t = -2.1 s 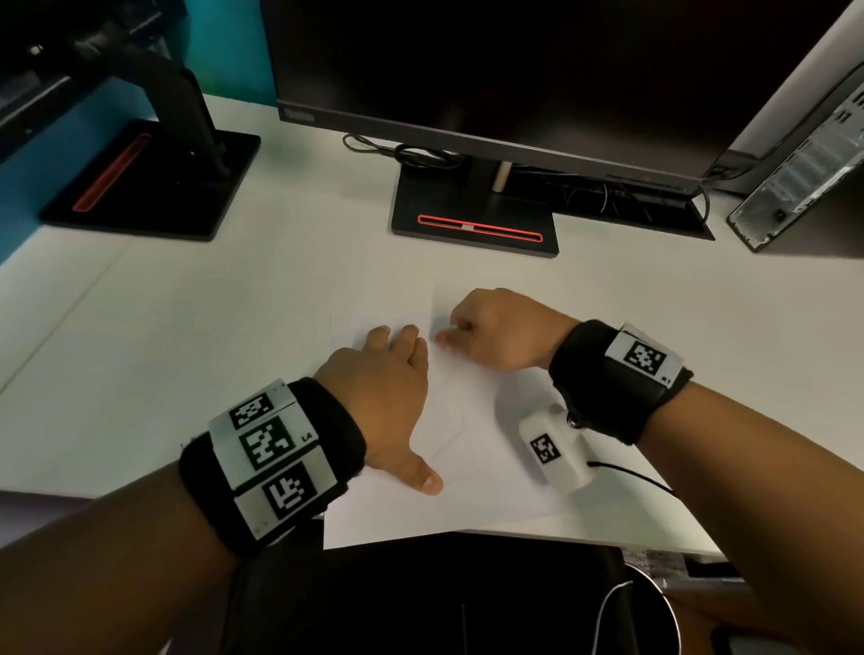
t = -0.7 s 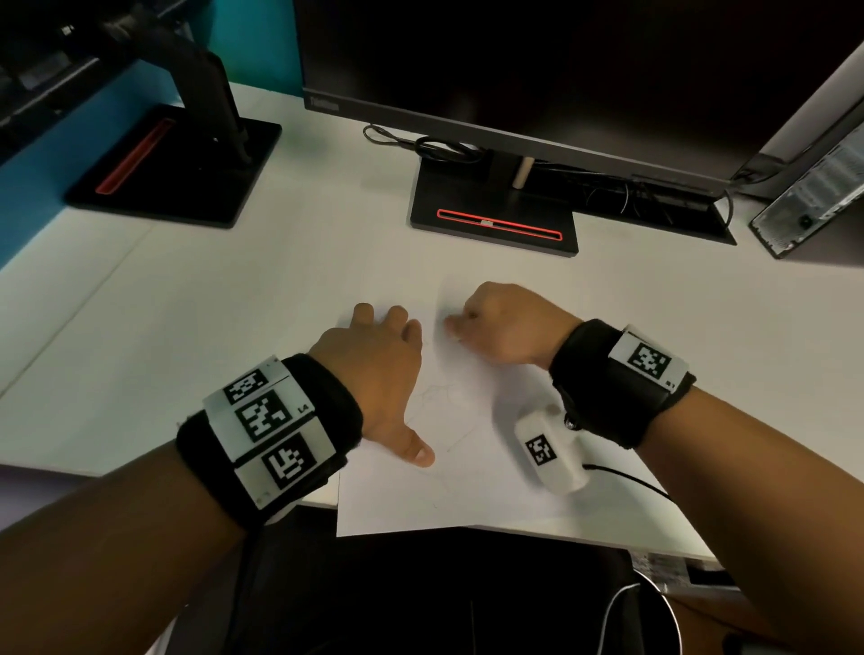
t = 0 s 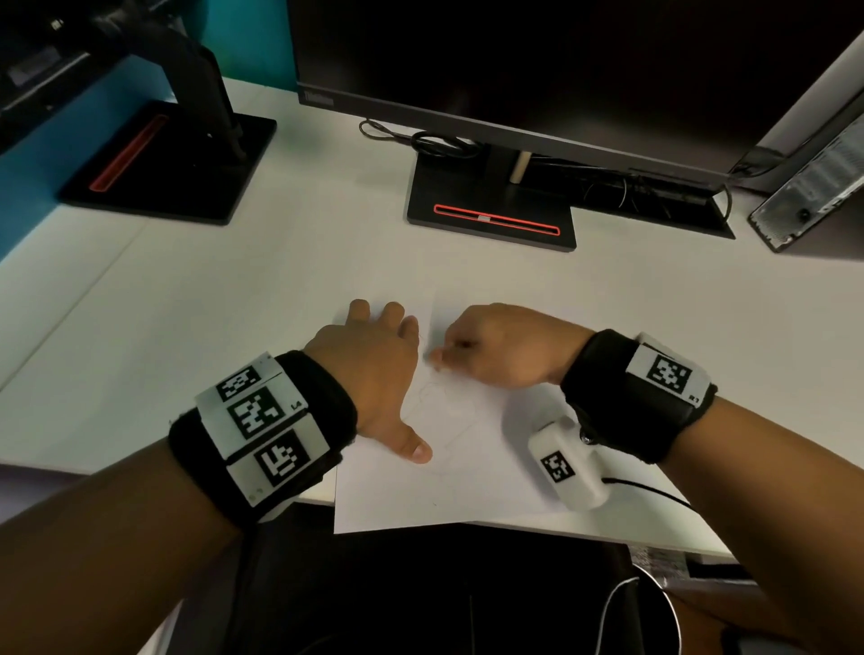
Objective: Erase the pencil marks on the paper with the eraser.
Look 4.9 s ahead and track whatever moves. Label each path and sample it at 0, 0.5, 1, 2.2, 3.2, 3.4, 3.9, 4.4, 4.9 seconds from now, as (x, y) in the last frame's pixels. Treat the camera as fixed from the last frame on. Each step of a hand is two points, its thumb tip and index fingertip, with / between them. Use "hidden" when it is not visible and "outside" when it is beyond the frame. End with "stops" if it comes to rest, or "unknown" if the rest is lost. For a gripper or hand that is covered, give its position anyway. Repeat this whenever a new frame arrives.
small white eraser: hidden hidden hidden (461, 336) (463, 345) (474, 348) (447, 375) (471, 359) (459, 397)
left hand: (423, 457)/(403, 330) (424, 458)/(403, 327) (423, 458)/(404, 329) (424, 471)/(419, 326) (424, 471)/(417, 325) (424, 472)/(428, 327) stops
right hand: (435, 346)/(485, 365) (447, 332)/(496, 352) (441, 357)/(484, 367) (453, 344)/(474, 349) (452, 354)/(481, 357) (463, 355)/(489, 359) (440, 383)/(475, 385) (458, 365)/(498, 367) (450, 399)/(494, 401)

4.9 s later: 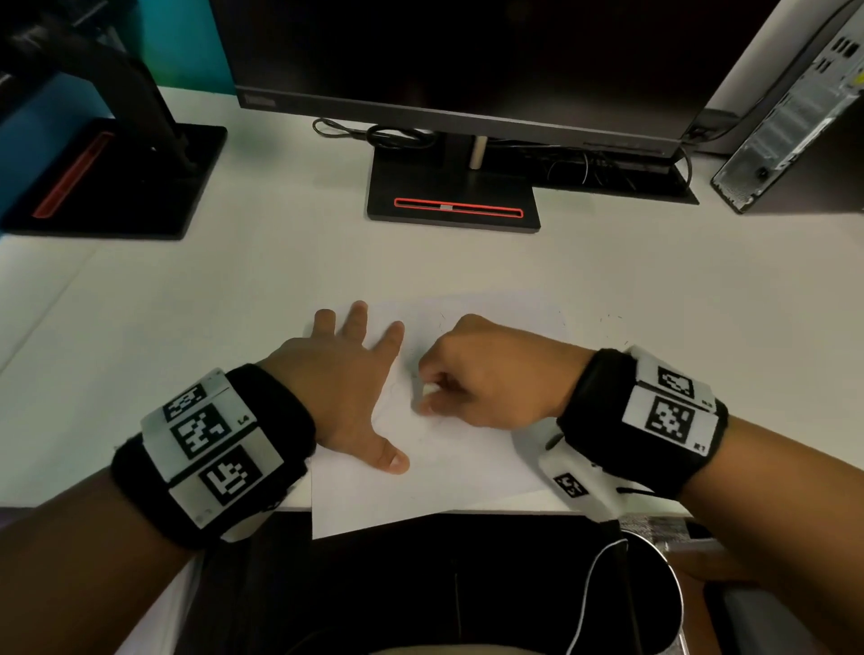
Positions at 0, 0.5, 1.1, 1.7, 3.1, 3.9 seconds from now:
small white eraser: (429, 389) (448, 367) (460, 366) (459, 367) (453, 437) (465, 418)
white paper sheet with pencil marks: (437, 402) (437, 402) (437, 402) (437, 402) (437, 402) (448, 381)
left hand: (404, 469)/(398, 324) (402, 483)/(396, 323) (404, 483)/(397, 325) (405, 481)/(398, 324) (406, 481)/(397, 323) (412, 485)/(436, 343)
right hand: (421, 392)/(465, 389) (437, 372)/(479, 374) (445, 372)/(486, 377) (446, 373)/(490, 377) (438, 444)/(481, 442) (452, 428)/(491, 436)

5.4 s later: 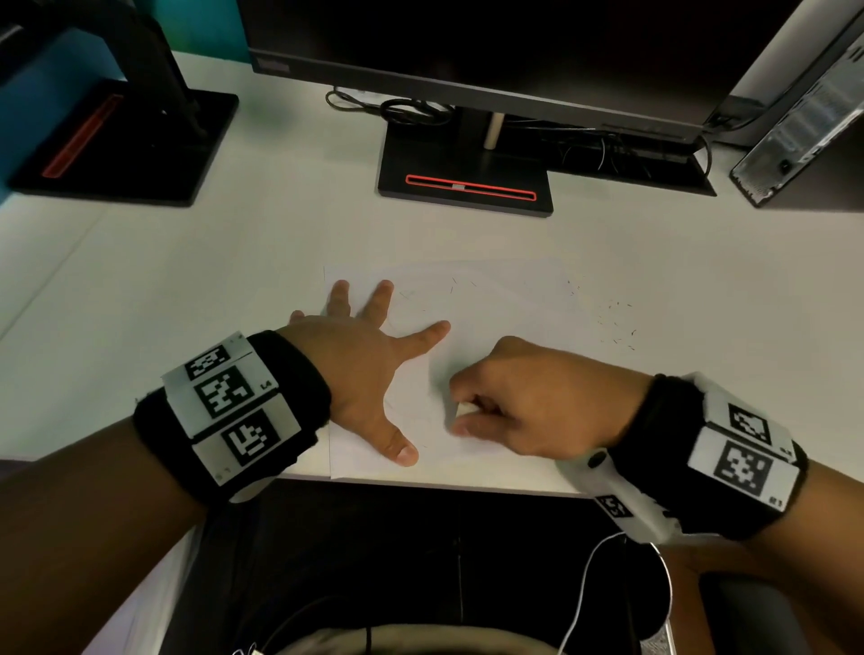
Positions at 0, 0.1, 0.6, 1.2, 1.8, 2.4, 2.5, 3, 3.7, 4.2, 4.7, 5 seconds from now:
small white eraser: (466, 409) (457, 438) (487, 401) (452, 397) (431, 406) (440, 365) (425, 400) (496, 365) (598, 314) (560, 309) (558, 312) (526, 300)
white paper sheet with pencil marks: (455, 359) (455, 359) (455, 359) (455, 359) (455, 359) (455, 359) (455, 359) (450, 354) (464, 350) (466, 359) (481, 375) (482, 374)
left hand: (413, 464)/(442, 321) (413, 465)/(442, 321) (415, 463)/(444, 320) (414, 462)/(443, 319) (415, 464)/(444, 320) (412, 464)/(438, 326) (412, 461)/(442, 322) (423, 450)/(439, 313) (386, 458)/(435, 299) (390, 467)/(414, 293) (394, 480)/(422, 304) (395, 484)/(407, 304)
right hand: (448, 418)/(475, 425) (440, 446)/(477, 445) (473, 407)/(516, 414) (435, 405)/(459, 413) (419, 418)/(453, 429) (423, 373)/(443, 384) (411, 412)/(443, 426) (476, 357)/(521, 371) (591, 306)/(591, 318) (559, 304)/(551, 314) (558, 307)/(544, 319) (529, 296)/(491, 311)

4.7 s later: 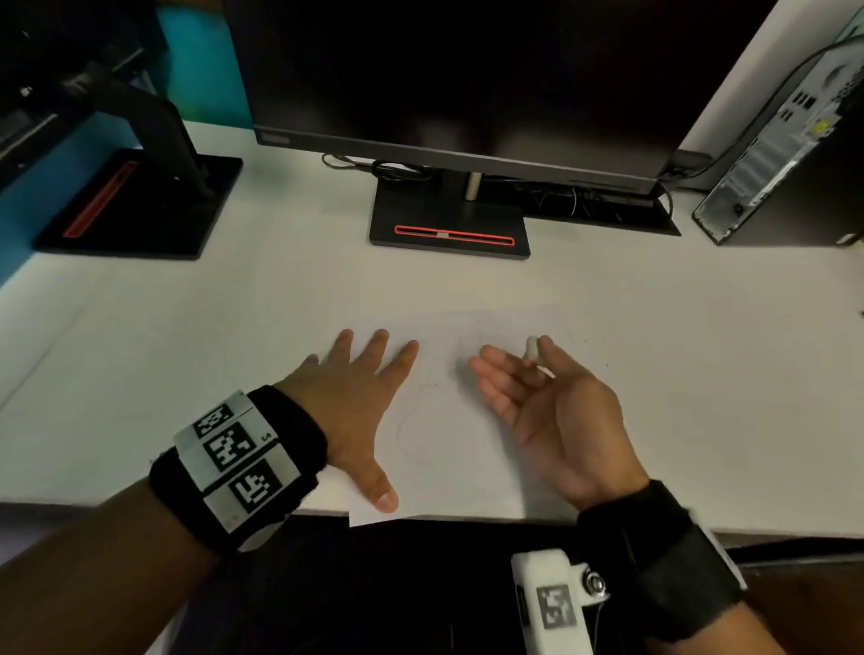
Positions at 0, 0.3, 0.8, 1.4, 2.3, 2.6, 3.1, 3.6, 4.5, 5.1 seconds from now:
small white eraser: (532, 348) (505, 338) (474, 330) (518, 294) (549, 393) (672, 347) (624, 320) (619, 288) (527, 298) hidden
left hand: (385, 512)/(409, 344) (386, 516)/(396, 344) (385, 513)/(389, 346) (384, 512)/(388, 343) (386, 514)/(390, 344) (391, 515)/(392, 344) (391, 517)/(393, 342) (389, 514)/(392, 343) (387, 512)/(402, 347) (389, 510)/(407, 349)
right hand: (532, 344)/(520, 355) (507, 334)/(473, 349) (477, 323)/(437, 343) (522, 295)/(501, 301) (550, 384)/(521, 409) (677, 341)/(668, 354) (623, 317)/(616, 326) (620, 288)/(611, 296) (529, 294)/(525, 306) (445, 405)/(484, 432)

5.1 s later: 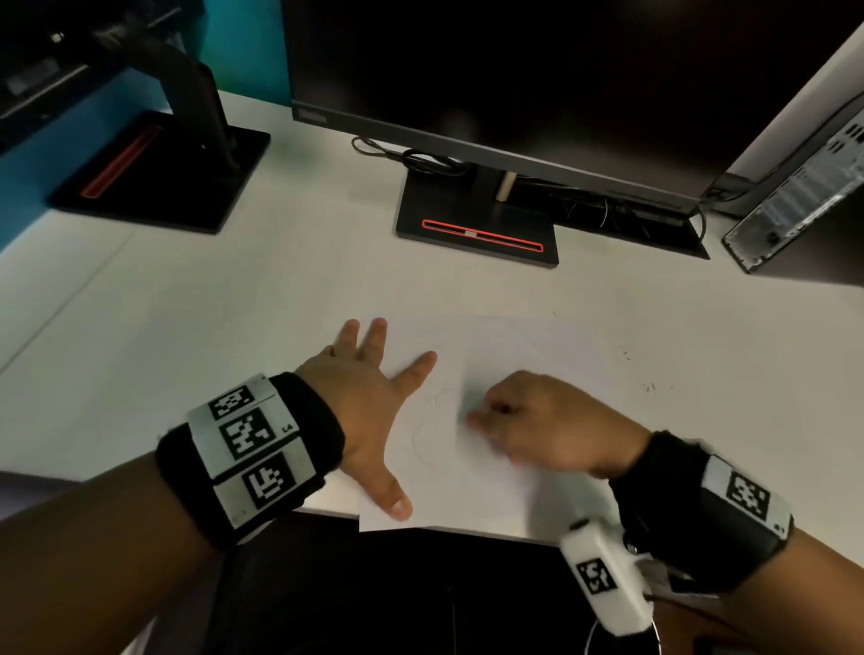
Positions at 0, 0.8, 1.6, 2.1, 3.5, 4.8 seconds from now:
right hand: (466, 412)/(504, 444) (441, 456)/(486, 486) (455, 416)/(498, 448) (425, 467)/(470, 497) (414, 424)/(456, 453) (412, 459)/(458, 478)

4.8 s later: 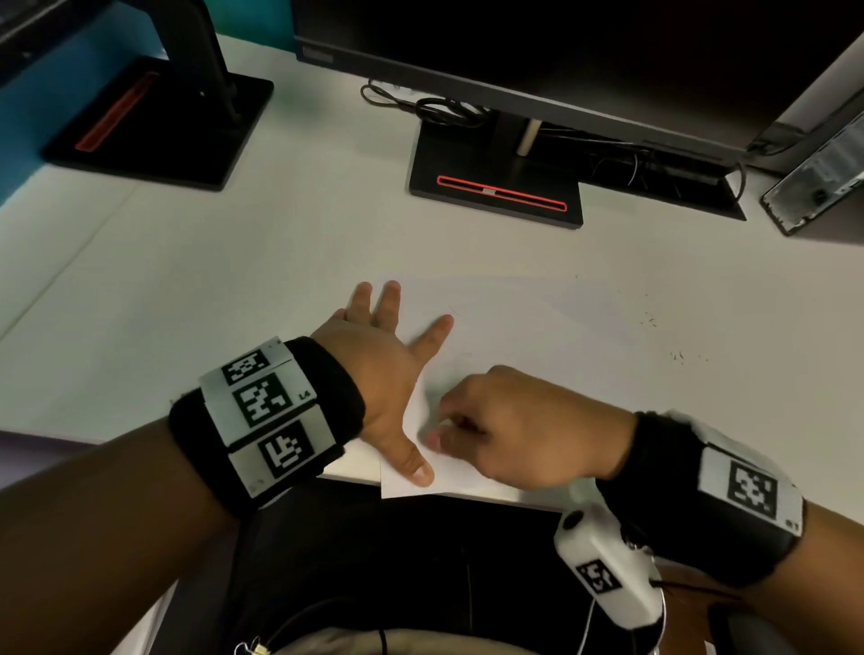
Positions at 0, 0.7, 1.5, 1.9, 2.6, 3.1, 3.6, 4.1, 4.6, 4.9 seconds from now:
right hand: (428, 426)/(476, 446) (466, 388)/(510, 404) (481, 352)/(520, 374) (458, 374)/(503, 395) (454, 370)/(499, 390) (466, 328)/(508, 355) (441, 364)/(484, 387) (452, 328)/(501, 350) (442, 357)/(488, 378) (445, 350)/(493, 370)

